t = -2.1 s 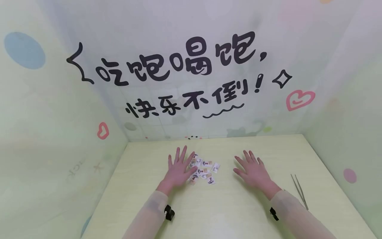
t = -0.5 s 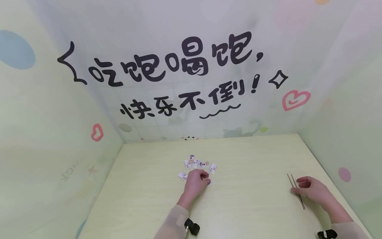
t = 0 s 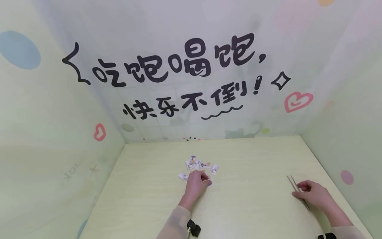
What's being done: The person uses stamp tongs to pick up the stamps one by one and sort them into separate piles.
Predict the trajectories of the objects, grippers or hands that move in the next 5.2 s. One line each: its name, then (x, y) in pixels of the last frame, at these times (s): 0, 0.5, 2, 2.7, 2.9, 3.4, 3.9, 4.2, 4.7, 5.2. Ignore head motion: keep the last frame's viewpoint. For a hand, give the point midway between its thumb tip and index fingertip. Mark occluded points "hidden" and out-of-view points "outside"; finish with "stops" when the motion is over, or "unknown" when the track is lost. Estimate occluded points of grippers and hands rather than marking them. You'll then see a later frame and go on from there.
metal stamp tongs: (298, 192) (296, 188) (227, 180) (221, 179) (221, 181) (220, 184) (220, 184) (222, 183) (223, 184) (226, 185)
right hand: (288, 188) (289, 187) (221, 180) (217, 177) (217, 180) (218, 182) (218, 183) (218, 182) stops

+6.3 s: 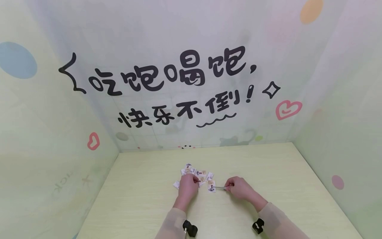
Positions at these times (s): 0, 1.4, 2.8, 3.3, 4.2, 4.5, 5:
metal stamp tongs: (226, 189) (253, 177) (261, 170) (262, 168) (263, 169) (265, 170) (266, 172)
orange and purple stamp: (212, 187) (240, 174) (248, 168) stops
right hand: (220, 188) (249, 178) (257, 169) (256, 168) (259, 170) stops

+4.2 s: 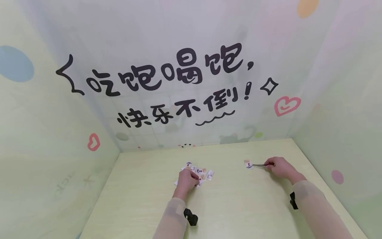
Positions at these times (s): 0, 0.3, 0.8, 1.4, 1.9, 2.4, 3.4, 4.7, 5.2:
metal stamp tongs: (263, 166) (265, 167) (266, 169) (241, 172) (220, 178) (215, 179) (212, 180) (232, 187) (233, 188)
orange and purple stamp: (200, 181) (200, 181) (199, 181) (199, 181) (199, 181) (199, 181) (199, 181) (220, 193) (220, 191)
left hand: (193, 179) (193, 179) (192, 180) (193, 180) (192, 180) (193, 180) (193, 180) (210, 192) (212, 193)
right hand: (259, 167) (260, 167) (260, 169) (235, 172) (213, 179) (208, 180) (207, 181) (228, 185) (228, 186)

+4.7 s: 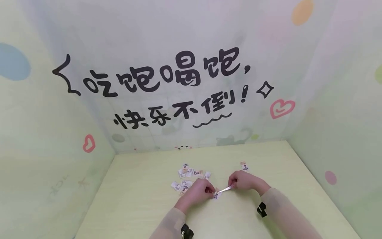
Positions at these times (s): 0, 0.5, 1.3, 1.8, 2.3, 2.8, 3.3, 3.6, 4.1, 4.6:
left hand: (208, 193) (209, 195) (210, 192) (210, 192) (210, 193) (208, 192) (207, 191) (206, 190) (188, 187) (180, 190)

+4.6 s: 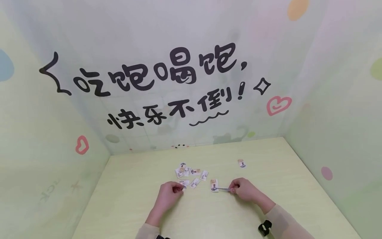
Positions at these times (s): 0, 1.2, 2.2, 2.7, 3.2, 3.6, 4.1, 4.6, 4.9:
metal stamp tongs: (228, 190) (239, 181) (258, 168) (258, 168) (257, 168) (259, 169) (264, 172) (252, 172) (233, 176)
orange and purple stamp: (214, 185) (227, 176) (243, 164) stops
right hand: (224, 189) (236, 183) (256, 169) (255, 169) (254, 168) (258, 170) (259, 172) (246, 172) (228, 176)

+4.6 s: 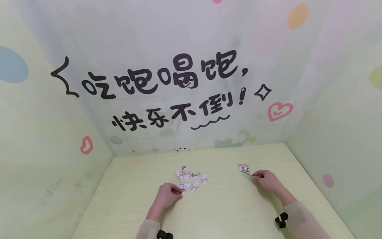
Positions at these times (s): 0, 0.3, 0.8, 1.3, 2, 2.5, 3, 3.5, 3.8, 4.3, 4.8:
metal stamp tongs: (252, 176) (233, 179) (205, 188) (197, 188) (195, 190) (194, 190) (193, 193) (193, 193) (196, 192) (219, 192) (224, 193)
orange and purple stamp: (183, 193) (183, 193) (183, 193) (182, 192) (182, 193) (182, 193) (182, 193) (182, 193) (184, 193) (206, 195) (213, 196)
left hand: (176, 194) (176, 194) (175, 194) (176, 194) (176, 194) (176, 193) (176, 193) (176, 193) (177, 191) (193, 191) (205, 195)
right hand: (246, 177) (228, 180) (199, 190) (192, 189) (190, 190) (190, 190) (189, 194) (189, 195) (192, 192) (217, 190) (223, 190)

